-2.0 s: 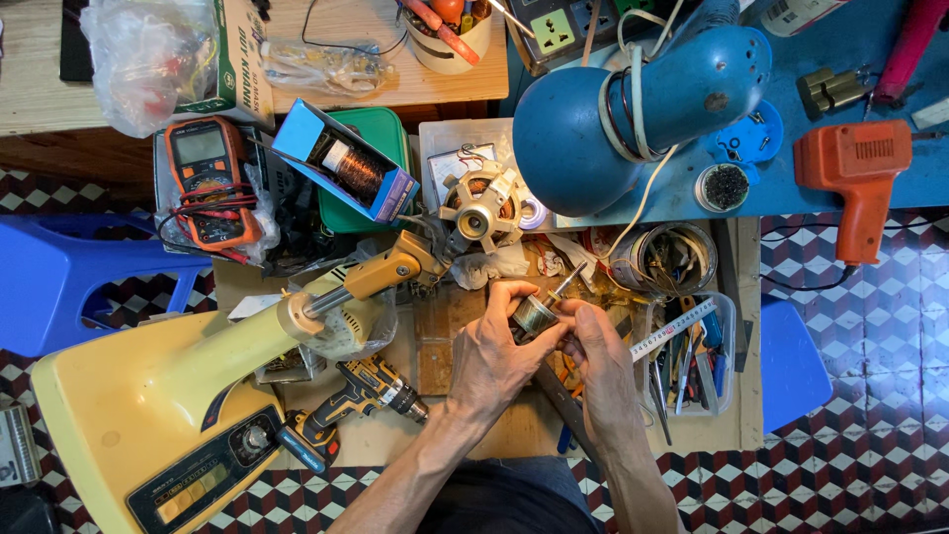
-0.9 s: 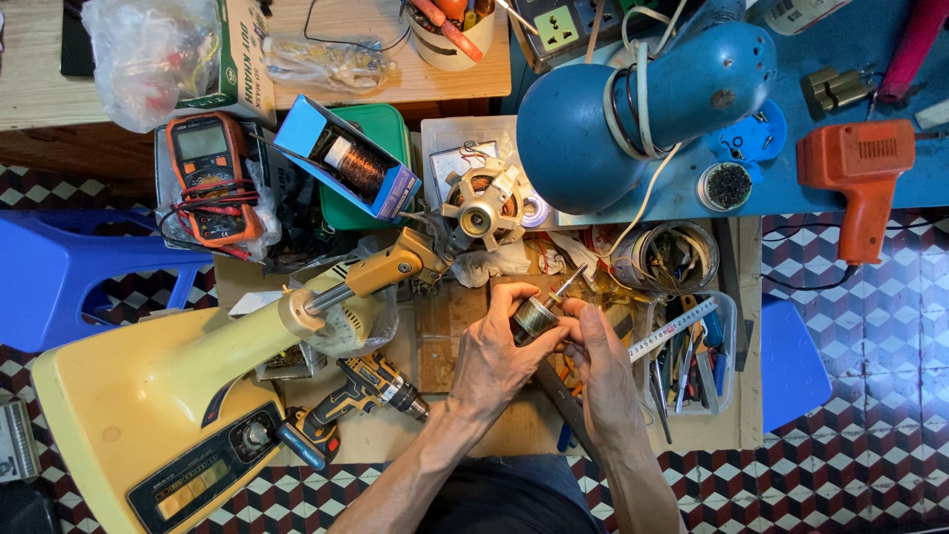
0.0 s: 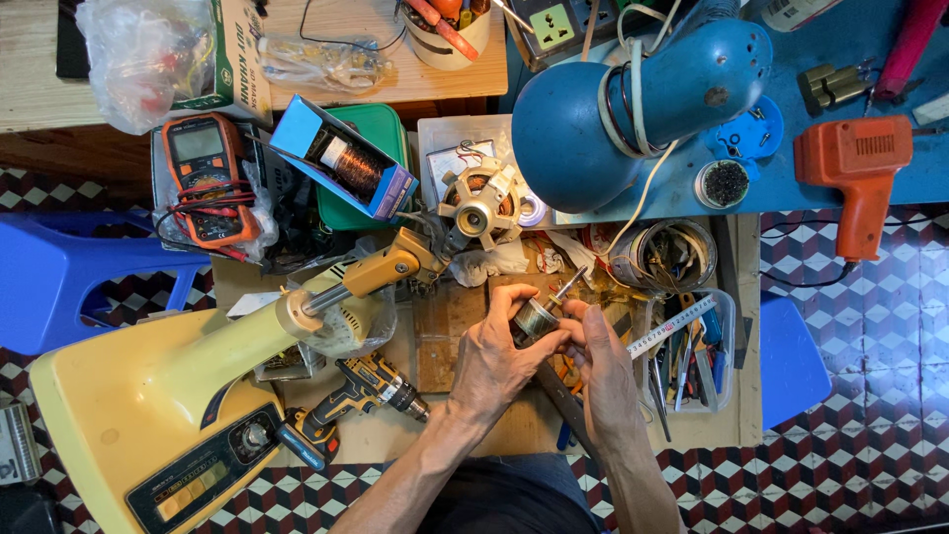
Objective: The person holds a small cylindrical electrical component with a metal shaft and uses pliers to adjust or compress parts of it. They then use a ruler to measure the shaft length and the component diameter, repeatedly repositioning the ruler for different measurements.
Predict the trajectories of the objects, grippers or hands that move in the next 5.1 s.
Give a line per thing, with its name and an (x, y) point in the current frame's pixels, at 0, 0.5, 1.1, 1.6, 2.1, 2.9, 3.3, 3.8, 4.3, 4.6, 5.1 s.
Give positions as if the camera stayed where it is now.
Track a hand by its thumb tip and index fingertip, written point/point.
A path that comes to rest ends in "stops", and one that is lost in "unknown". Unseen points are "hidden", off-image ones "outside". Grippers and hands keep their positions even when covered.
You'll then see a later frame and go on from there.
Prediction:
motor rotor with metal shaft: (534, 320) (535, 322) (550, 353) (574, 369) (578, 293) (572, 263) (574, 271) (576, 271) (575, 269) (568, 268) (566, 273)
left hand: (563, 335)/(531, 293) (550, 340)/(531, 288) (522, 465)/(520, 441) (533, 425)/(536, 411) (544, 400)/(544, 387) (559, 279)/(548, 257) (566, 283)/(563, 276) (564, 286)/(562, 270) (561, 285)/(553, 262) (556, 282)/(552, 269) (540, 283)/(548, 267)
right hand: (598, 313)/(566, 307) (538, 332)/(549, 300) (543, 375)/(585, 326) (561, 400)/(609, 336) (588, 308)/(593, 272) (595, 266)/(586, 257) (601, 268)/(584, 266) (602, 266)/(582, 258) (598, 266)/(577, 258) (593, 272)/(577, 260) (593, 280)/(590, 265)

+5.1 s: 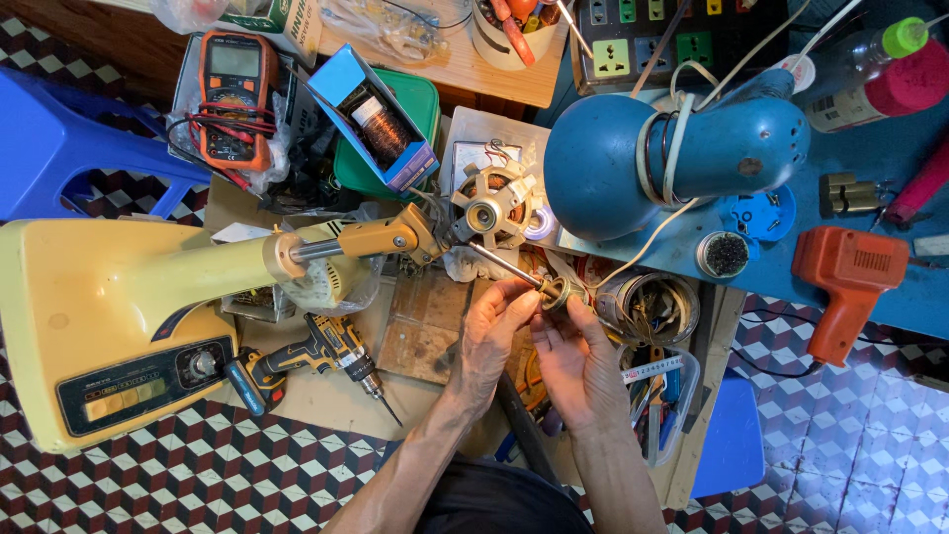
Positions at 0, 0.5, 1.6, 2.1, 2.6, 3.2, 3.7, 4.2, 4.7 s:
motor rotor with metal shaft: (555, 294) (561, 303) (564, 308) (557, 304) (563, 309) (562, 322) (552, 348) (552, 368) (543, 379)
left hand: (528, 296)/(539, 283) (517, 299)/(525, 288) (518, 308)/(531, 296) (529, 312)/(535, 299) (529, 313)/(534, 290) (529, 328)/(535, 303) (523, 355)/(526, 327) (513, 392)/(513, 365) (503, 403)/(509, 387)
right hand: (578, 308)/(579, 293) (568, 315)/(556, 308) (569, 320)/(558, 312) (586, 312)/(573, 302) (584, 318)/(578, 302) (581, 328)/(572, 317) (576, 355)/(562, 344) (575, 381)/(564, 367) (565, 390)/(556, 378)

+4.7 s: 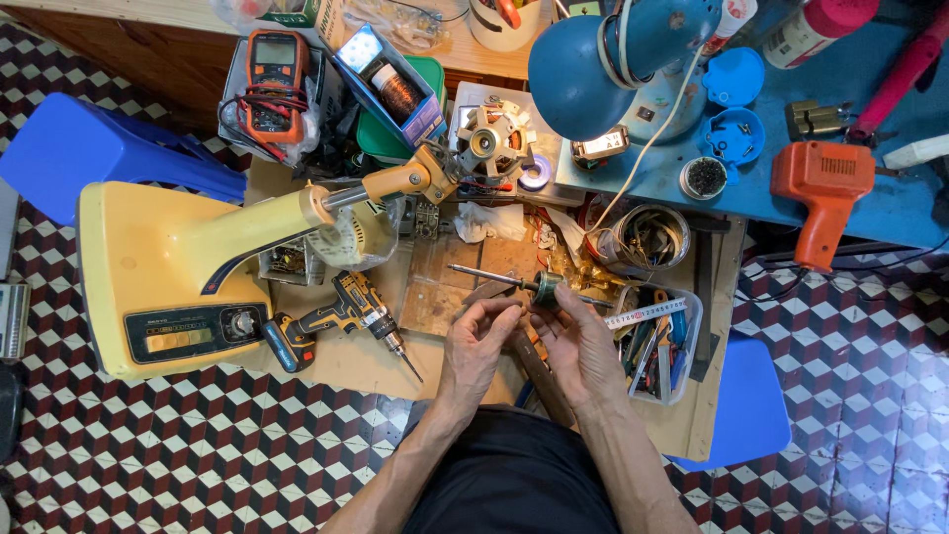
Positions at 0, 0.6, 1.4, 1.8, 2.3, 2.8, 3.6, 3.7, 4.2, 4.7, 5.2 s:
left hand: (512, 311)/(518, 303) (510, 304)/(516, 287) (519, 291)/(527, 273) (515, 288)/(522, 279) (526, 288)/(528, 266) (520, 288)/(527, 267) (519, 283)/(525, 267) (518, 285)/(522, 268) (507, 283)/(518, 266) (497, 291)/(490, 272) (498, 296)/(495, 282)
right hand: (567, 295)/(560, 290) (553, 300)/(554, 290) (564, 292)/(557, 286) (556, 296)/(548, 288) (569, 283)/(558, 277) (567, 283)/(555, 281) (569, 285)/(558, 277) (569, 285)/(559, 278) (560, 285)/(548, 282) (553, 289)/(553, 280) (545, 293)/(546, 282)

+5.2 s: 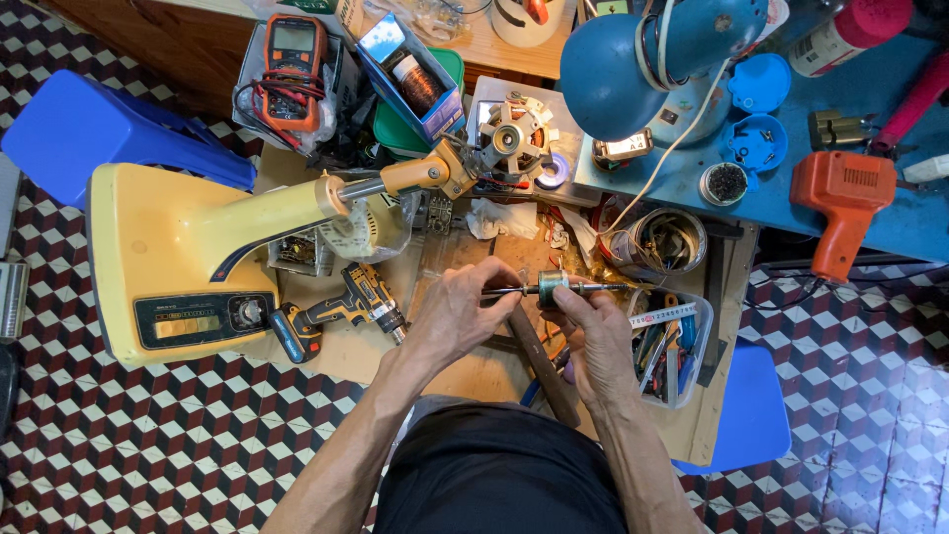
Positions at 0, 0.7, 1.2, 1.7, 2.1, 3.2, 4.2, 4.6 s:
motor rotor with metal shaft: (552, 289) (551, 286) (555, 288) (557, 286) (556, 287) (535, 291) (495, 294) (478, 291)
left hand: (517, 295)/(513, 281) (519, 295)/(517, 283) (506, 287)/(499, 266) (511, 330)/(513, 326) (512, 313)/(512, 293) (502, 306)/(525, 308) (487, 300)/(487, 289) (472, 288)/(475, 279)
right hand: (564, 294)/(563, 282) (562, 291)/(563, 278) (565, 294)/(568, 282) (566, 293)/(571, 281) (573, 292)/(564, 292) (543, 308)/(556, 280) (563, 346)/(582, 315) (494, 327)/(509, 301)

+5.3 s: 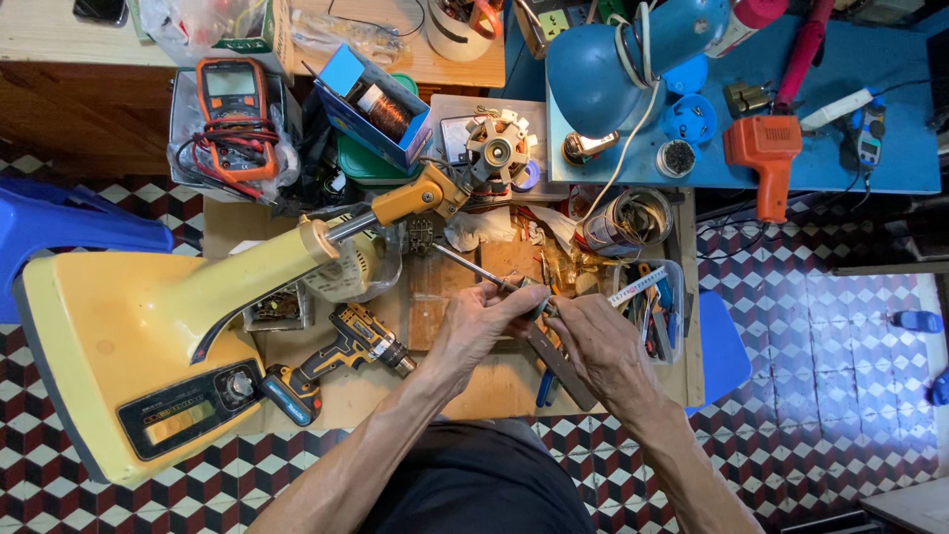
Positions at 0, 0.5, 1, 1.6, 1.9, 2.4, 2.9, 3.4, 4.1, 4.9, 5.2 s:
motor rotor with metal shaft: (531, 297) (525, 293) (524, 295) (523, 291) (518, 291) (522, 298) (515, 304) (510, 309) (490, 297) (545, 282) (544, 277)
left hand: (534, 294)/(527, 294) (525, 292)/(526, 285) (524, 290)/(523, 294) (520, 287)/(518, 276) (516, 288)/(512, 276) (522, 298)/(521, 287) (511, 295)/(511, 307) (508, 308)/(510, 294) (497, 303)/(479, 279) (514, 244)/(529, 252) (520, 234)/(533, 253)
right hand: (552, 323)/(554, 299) (547, 322)/(550, 301) (544, 319)/(554, 295) (546, 324)/(557, 293) (551, 318)/(554, 298) (553, 321)/(551, 306) (540, 327)/(547, 309) (539, 332)/(539, 317) (570, 329)/(577, 302) (530, 296)/(550, 271) (544, 282)/(532, 275)

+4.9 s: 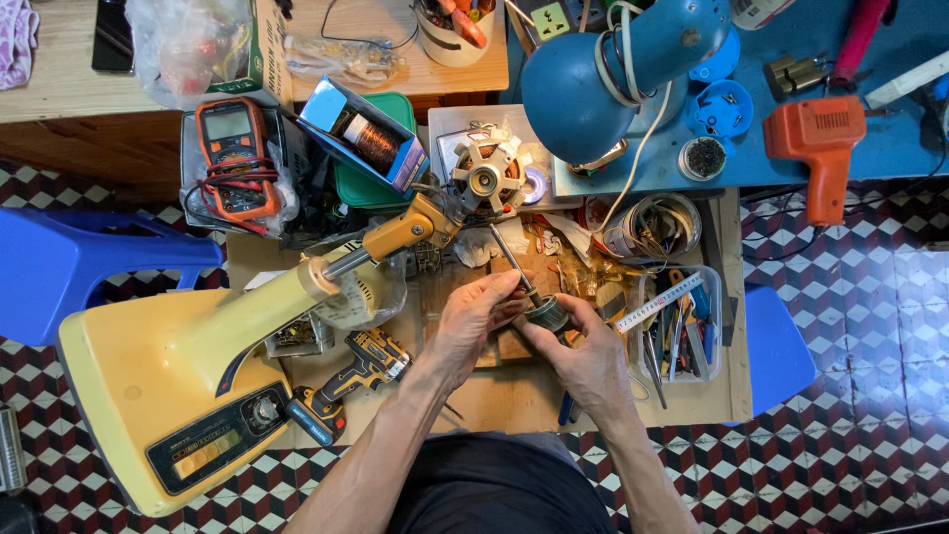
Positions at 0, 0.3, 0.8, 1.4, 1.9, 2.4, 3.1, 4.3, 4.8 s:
motor rotor with metal shaft: (546, 313) (546, 307) (548, 306) (544, 330) (539, 337) (540, 338) (534, 338) (516, 367) (561, 372)
left hand: (510, 276)/(529, 279) (517, 262)/(535, 279) (516, 264)/(526, 282) (512, 307)/(513, 315) (498, 307)/(502, 320) (495, 304)/(507, 322) (492, 301)/(504, 318) (487, 329)/(494, 341) (450, 314)/(492, 325)
right hand: (528, 331)/(554, 299) (543, 315)/(534, 303) (536, 322)/(554, 299) (533, 350)/(551, 315) (531, 359)/(548, 323) (531, 359)/(549, 323) (523, 359)/(543, 327) (503, 382)/(526, 353) (569, 373)/(556, 361)

